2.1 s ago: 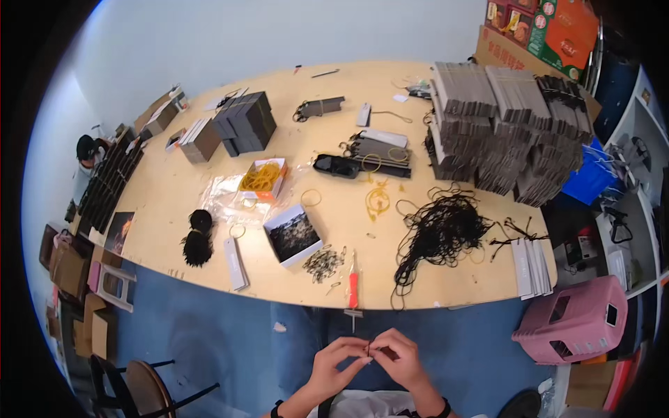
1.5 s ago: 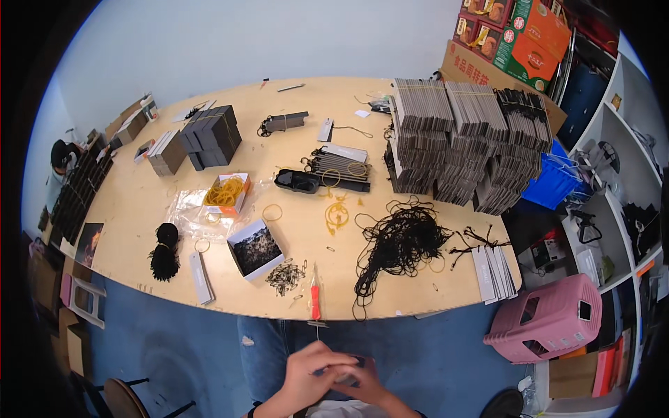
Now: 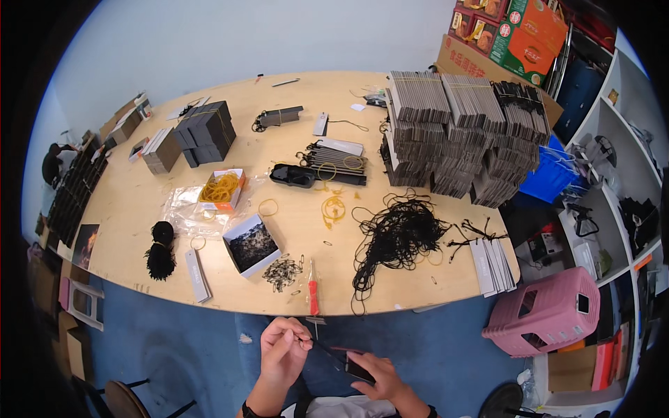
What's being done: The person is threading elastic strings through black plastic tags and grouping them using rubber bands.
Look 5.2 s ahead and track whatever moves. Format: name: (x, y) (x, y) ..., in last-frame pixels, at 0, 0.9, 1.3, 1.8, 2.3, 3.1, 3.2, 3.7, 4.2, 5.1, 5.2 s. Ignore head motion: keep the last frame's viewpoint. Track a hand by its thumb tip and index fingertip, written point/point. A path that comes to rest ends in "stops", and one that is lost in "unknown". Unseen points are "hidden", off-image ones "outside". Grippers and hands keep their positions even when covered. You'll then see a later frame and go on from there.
black tag with string: (359, 369) (349, 377) (348, 386) (356, 382) (431, 287) (486, 260) (490, 259) (493, 259) (496, 262) hidden hidden
left hand: (288, 334)/(296, 333) (285, 364)/(292, 365) (292, 386)/(300, 385) (288, 378)/(296, 374) (301, 315)/(284, 288) (294, 316)/(295, 306) (296, 318)/(296, 307) (296, 317)/(297, 308) (297, 316)/(299, 309) (268, 284)/(263, 275) (268, 281)/(263, 273)
right hand: (347, 384)/(349, 356) (346, 382)/(346, 364) (348, 389)/(347, 370) (352, 384)/(354, 365) (431, 301)/(441, 274) (487, 267)/(497, 263) (488, 267)/(485, 271) (489, 266)/(493, 261) (497, 277)/(500, 260) (353, 306)/(360, 294) (348, 320)/(359, 304)

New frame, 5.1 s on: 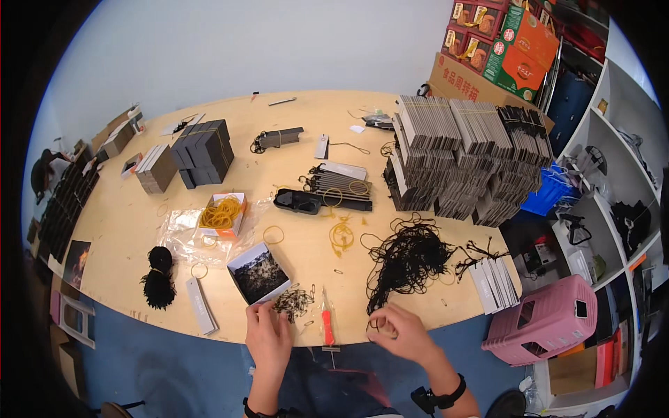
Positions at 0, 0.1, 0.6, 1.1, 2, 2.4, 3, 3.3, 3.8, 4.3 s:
black elastic string: (372, 325) (374, 331) (375, 331) (377, 330) (439, 248) (410, 281) (371, 359) (379, 377) (355, 386) (356, 400)
small black safety pin: hidden hidden hidden (264, 310) (268, 308) (271, 310) (358, 366) (362, 391) hidden hidden
left hand: (280, 314)/(274, 304) (279, 310)/(273, 302) (280, 310)/(275, 310) (267, 309)/(266, 311) (270, 310)/(272, 310) (268, 311)/(271, 311) (352, 368)/(354, 364) (353, 388)/(357, 386) (353, 396)/(355, 396) (349, 400)/(352, 403)
right hand: (369, 333)/(375, 320) (364, 346)/(373, 330) (363, 341)/(374, 333) (365, 339)/(374, 335) (457, 228)/(454, 224) (417, 266)/(417, 259) (386, 340)/(388, 338) (397, 356)/(393, 350) (360, 396)/(357, 385) (360, 401)/(358, 396)

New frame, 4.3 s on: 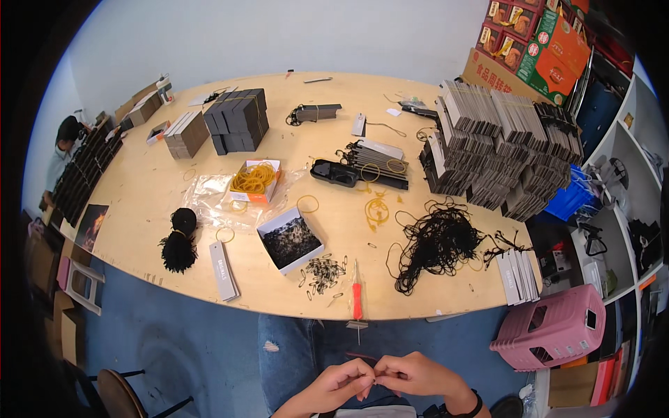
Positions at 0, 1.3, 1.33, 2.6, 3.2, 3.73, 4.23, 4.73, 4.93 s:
black elastic string: (375, 380) (378, 352) (378, 351) (381, 353) (368, 350) (337, 347) (355, 353) (394, 365) (384, 351)
left hand: (368, 380)/(371, 383) (366, 354)/(367, 346) (366, 355)/(367, 345) (379, 354)/(380, 345) (361, 345)/(365, 343) (291, 325)/(294, 330) (279, 335)/(283, 337) (388, 372)/(390, 374) (374, 357)/(379, 355)
right hand: (379, 382)/(377, 376) (390, 355)/(389, 358) (388, 356)/(388, 359) (384, 352)/(384, 351) (372, 355)/(370, 352) (387, 364)/(377, 361) (432, 358)/(423, 358) (391, 348)/(398, 342) (389, 355)/(397, 352)

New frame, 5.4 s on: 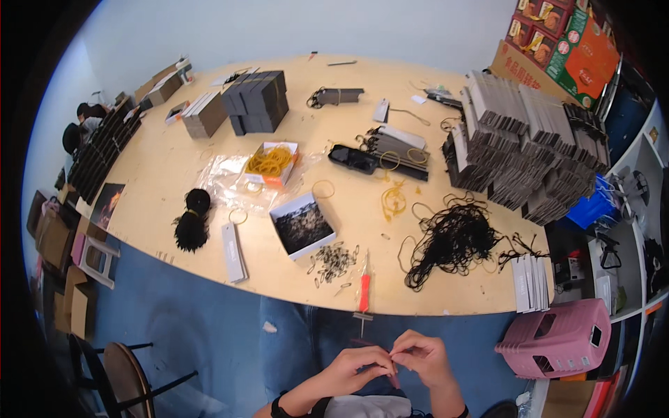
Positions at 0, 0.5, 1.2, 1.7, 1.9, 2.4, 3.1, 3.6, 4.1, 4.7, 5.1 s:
black elastic string: (392, 362) (389, 366) (388, 367) (378, 372) (379, 378) (373, 382) (360, 387) (366, 376) (366, 360) (373, 363) (371, 362)
left hand: (387, 372)/(391, 371) (383, 373)/(388, 371) (374, 365)/(376, 361) (371, 371)/(377, 368) (376, 379)/(379, 376) (373, 383)/(381, 387) (358, 385)/(358, 390) (359, 378)/(357, 378) (352, 362)/(344, 365) (368, 369)/(367, 366) (363, 363)/(371, 366)
right hand: (393, 360)/(390, 348) (391, 352)/(382, 347) (400, 358)/(401, 353) (379, 371)/(382, 363) (378, 374)/(382, 367) (379, 376)/(374, 371) (365, 379)/(365, 378) (371, 376)/(374, 370) (376, 361)/(380, 359) (379, 360)/(383, 355) (375, 362)/(377, 354)

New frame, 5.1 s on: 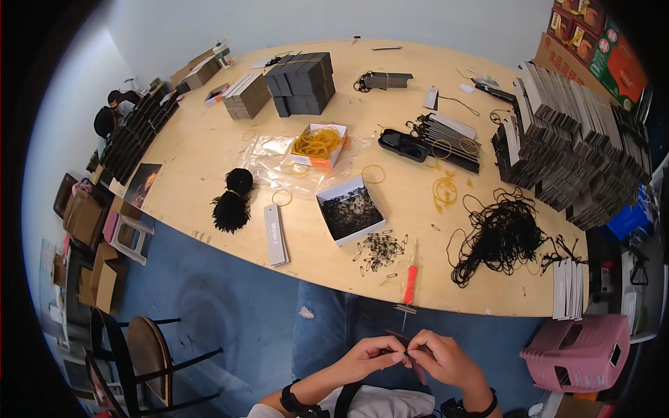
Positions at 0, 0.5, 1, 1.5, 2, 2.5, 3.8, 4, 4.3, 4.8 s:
black elastic string: (407, 355) (403, 352) (406, 353) (403, 346) (390, 337) (398, 338) (406, 348) (404, 350) (404, 353) (402, 357)
left hand: (399, 356)/(406, 359) (396, 354)/(402, 354) (399, 356)/(405, 354) (399, 349)/(404, 348) (385, 338)/(383, 333) (391, 336)/(394, 337) (400, 349)/(401, 350) (399, 349)/(402, 351) (399, 355)/(403, 355) (400, 359)/(404, 358)
right hand: (411, 356)/(414, 347) (411, 357)/(411, 348) (416, 354)/(413, 348) (409, 346)/(411, 343) (400, 338)/(403, 335) (404, 341)/(407, 340) (415, 351)/(414, 345) (416, 352)/(413, 346) (417, 356)/(414, 347) (418, 362)/(414, 353)

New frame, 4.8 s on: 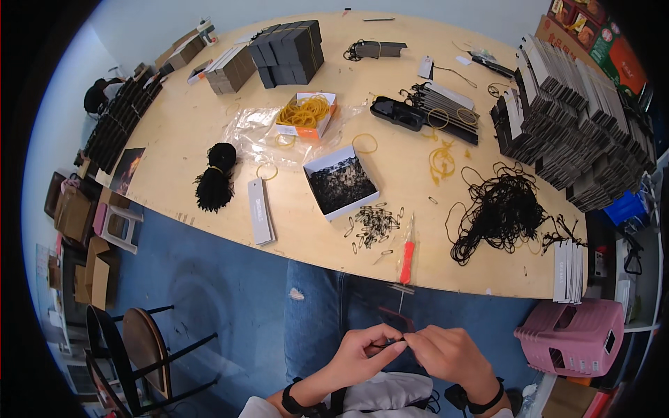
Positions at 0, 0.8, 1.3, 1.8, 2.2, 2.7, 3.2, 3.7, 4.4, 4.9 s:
black elastic string: (400, 341) (408, 342) (410, 342) (407, 336) (405, 342) (410, 355) (416, 351) (418, 349) (415, 342) (417, 343)
left hand: (398, 343)/(402, 342) (401, 347)/(403, 346) (403, 346)/(406, 343) (403, 341)/(408, 339) (399, 339)/(394, 333) (397, 356)/(397, 346) (405, 352)/(412, 348) (407, 354)/(416, 347) (407, 344)/(413, 346) (407, 344)/(413, 347)
right hand: (417, 346)/(413, 337) (419, 345)/(421, 339) (420, 343)/(419, 338) (412, 347)/(413, 331) (412, 345)/(415, 335) (420, 358)/(426, 355) (420, 359)/(425, 344) (426, 349)/(426, 342) stops

